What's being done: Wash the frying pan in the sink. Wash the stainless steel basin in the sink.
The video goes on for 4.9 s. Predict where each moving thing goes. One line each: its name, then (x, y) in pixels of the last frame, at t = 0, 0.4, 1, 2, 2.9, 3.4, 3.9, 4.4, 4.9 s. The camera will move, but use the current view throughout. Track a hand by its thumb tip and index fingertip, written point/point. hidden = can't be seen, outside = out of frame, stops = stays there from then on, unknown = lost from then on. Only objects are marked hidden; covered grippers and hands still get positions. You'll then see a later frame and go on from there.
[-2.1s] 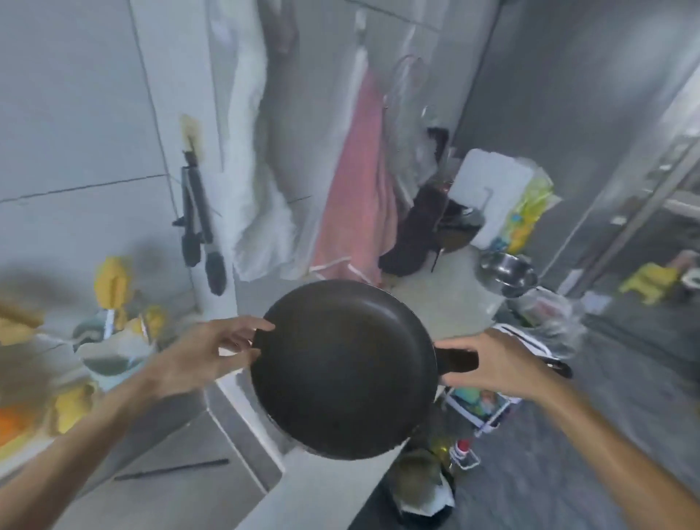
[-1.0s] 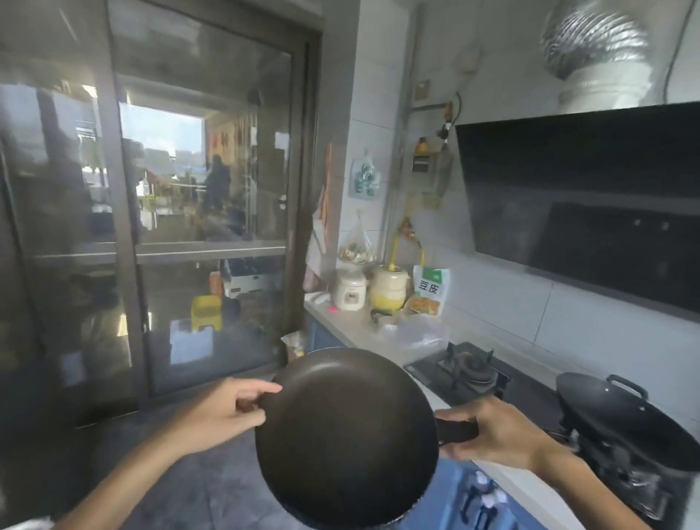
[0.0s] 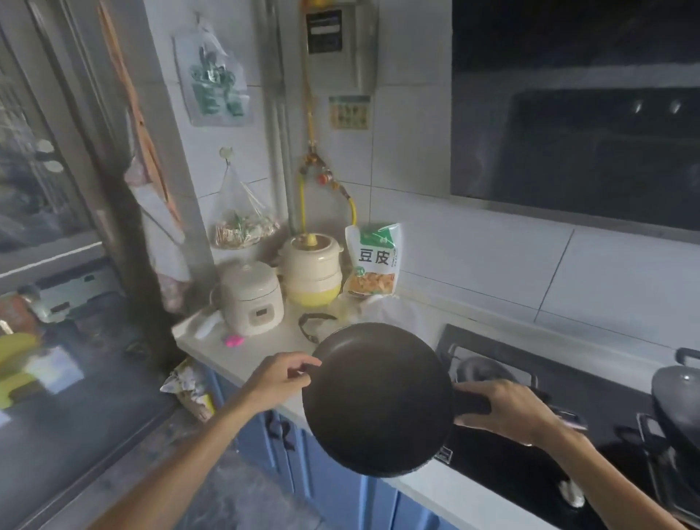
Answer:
black frying pan: (378, 399) (326, 321) (325, 330) (208, 409) (208, 409) (208, 409) (208, 409) hidden hidden
left hand: (307, 379)/(323, 363) (318, 364)/(333, 357) (322, 373)/(335, 371) (277, 401)/(285, 392) outside/(42, 101) outside (90, 106)/(161, 115) unknown
right hand: (454, 418)/(442, 385) (406, 423)/(420, 406) (398, 425)/(410, 416) (375, 491)/(395, 448) unknown

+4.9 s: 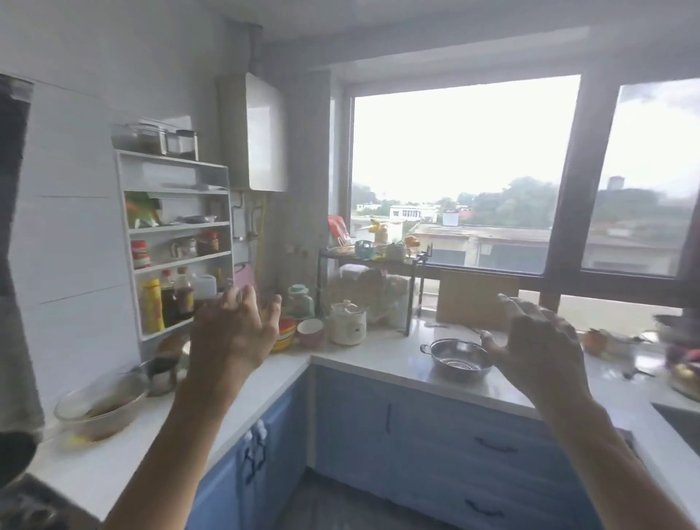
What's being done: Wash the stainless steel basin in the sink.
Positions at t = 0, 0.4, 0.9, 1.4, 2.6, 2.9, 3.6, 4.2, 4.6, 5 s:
two-handled stainless steel basin: (459, 360) (459, 360) (459, 360) (460, 358) (672, 415) outside outside outside outside outside
left hand: (275, 295)/(250, 298) (383, 266)/(369, 260) (431, 290)/(421, 287) (427, 334)/(426, 336) (621, 363)/(626, 361) (698, 390)/outside outside outside outside outside
right hand: (483, 336)/(502, 296) (505, 303)/(518, 284) (511, 314)/(519, 308) (502, 353)/(500, 350) outside outside outside outside outside outside

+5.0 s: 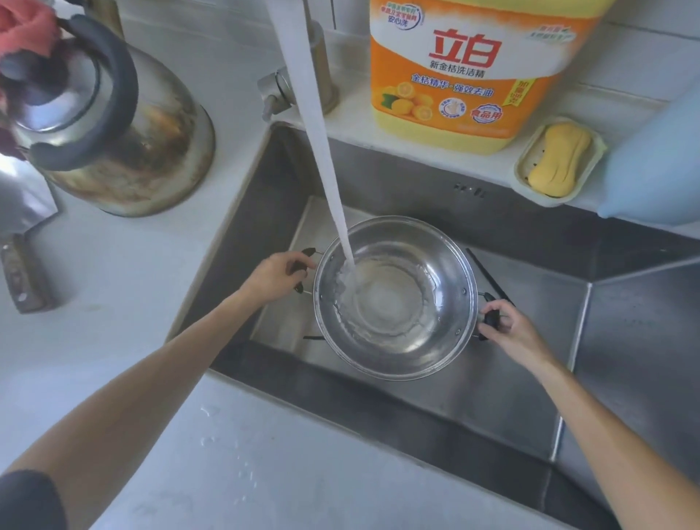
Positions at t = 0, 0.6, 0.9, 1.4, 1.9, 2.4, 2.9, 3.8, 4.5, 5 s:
two-handled stainless steel basin: (395, 297) (393, 317) (382, 276) (356, 324) (398, 264) (360, 319) (384, 259) (397, 276) (381, 314) (397, 261)
left hand: (303, 273)/(316, 270) (281, 328)/(284, 331) (263, 295)/(269, 293) (232, 281)/(244, 277) (280, 304)/(276, 294) (238, 280)/(253, 272) (272, 304)/(274, 300) (292, 320)/(285, 316) (269, 298)/(253, 258) (287, 287)/(269, 280)
right hand: (479, 330)/(479, 319) (495, 274)/(482, 268) (499, 280)/(501, 272) (450, 320)/(437, 316) (525, 259)/(519, 250) (456, 308)/(444, 303) (511, 252)/(503, 242) (515, 251)/(502, 235) (483, 303)/(486, 272) (503, 292)/(521, 274)

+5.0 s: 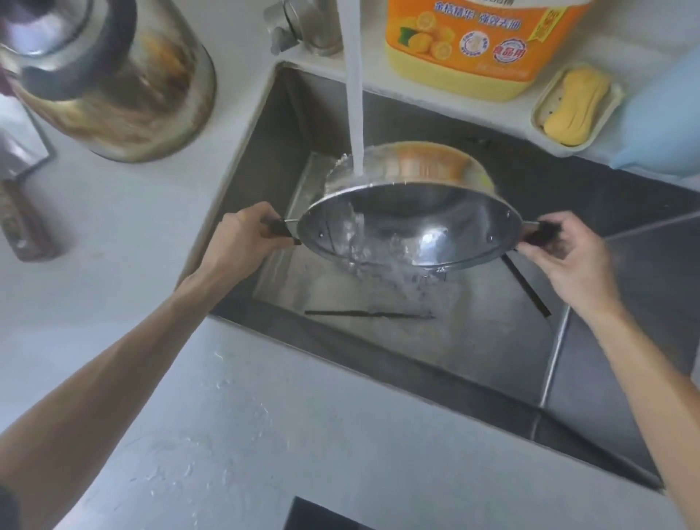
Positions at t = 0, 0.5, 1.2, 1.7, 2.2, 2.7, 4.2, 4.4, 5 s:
two-handled stainless steel basin: (408, 210) (426, 228) (384, 224) (392, 239) (377, 211) (376, 234) (379, 224) (379, 200) (403, 260)
left hand: (295, 238)/(277, 231) (294, 228)/(306, 217) (261, 154)/(279, 141) (271, 244)/(281, 248) (250, 213)/(262, 200) (241, 214)/(264, 213) (287, 277)/(261, 254) (276, 251)/(242, 233) (258, 252)/(297, 240)
right hand: (512, 240)/(531, 222) (552, 240)/(550, 244) (483, 283)/(473, 266) (491, 223)/(480, 230) (482, 234)/(487, 228) (464, 237)/(458, 241) (496, 167)/(480, 149) (502, 182)/(532, 134) (505, 264)/(497, 243)

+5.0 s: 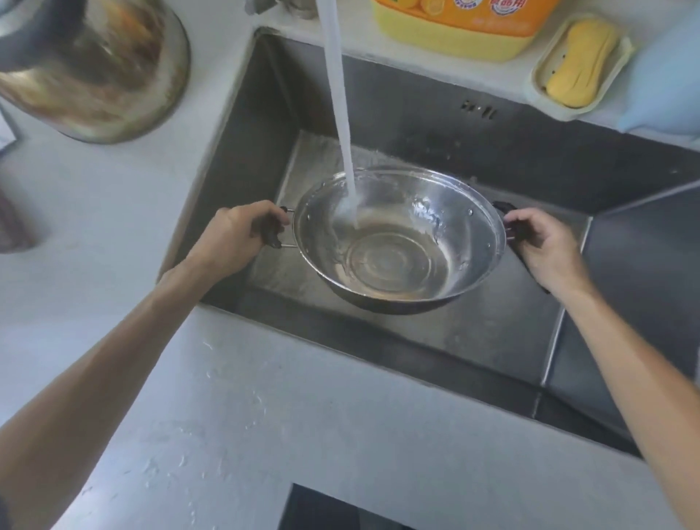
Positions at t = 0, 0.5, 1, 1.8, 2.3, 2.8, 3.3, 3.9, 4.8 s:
two-handled stainless steel basin: (398, 239) (386, 239) (385, 246) (383, 244) (387, 235) (462, 184) outside hidden hidden
left hand: (246, 236)/(286, 222) (280, 247)/(292, 233) (292, 161)/(284, 145) (294, 157)/(285, 112) (285, 236)/(306, 220) (275, 213)/(274, 217) (406, 177)/(386, 174) unknown
right hand: (506, 240)/(497, 218) (478, 257)/(472, 236) (473, 258)/(468, 241) (472, 256)/(469, 239) (478, 270)/(478, 247) (660, 265)/(678, 261) outside unknown

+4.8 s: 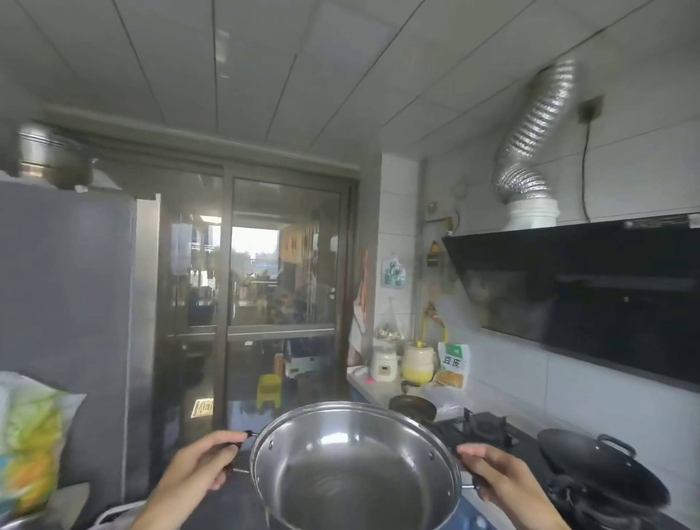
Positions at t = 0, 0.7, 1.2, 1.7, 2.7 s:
two-handled stainless steel basin: (354, 472) (378, 363) (504, 395) outside outside
left hand: (235, 455)/(250, 445) (327, 350)/(333, 346) (456, 364)/(463, 361) (625, 468)/(637, 469) outside
right hand: (461, 463)/(453, 461) (431, 374)/(426, 374) (570, 406)/(567, 409) outside outside

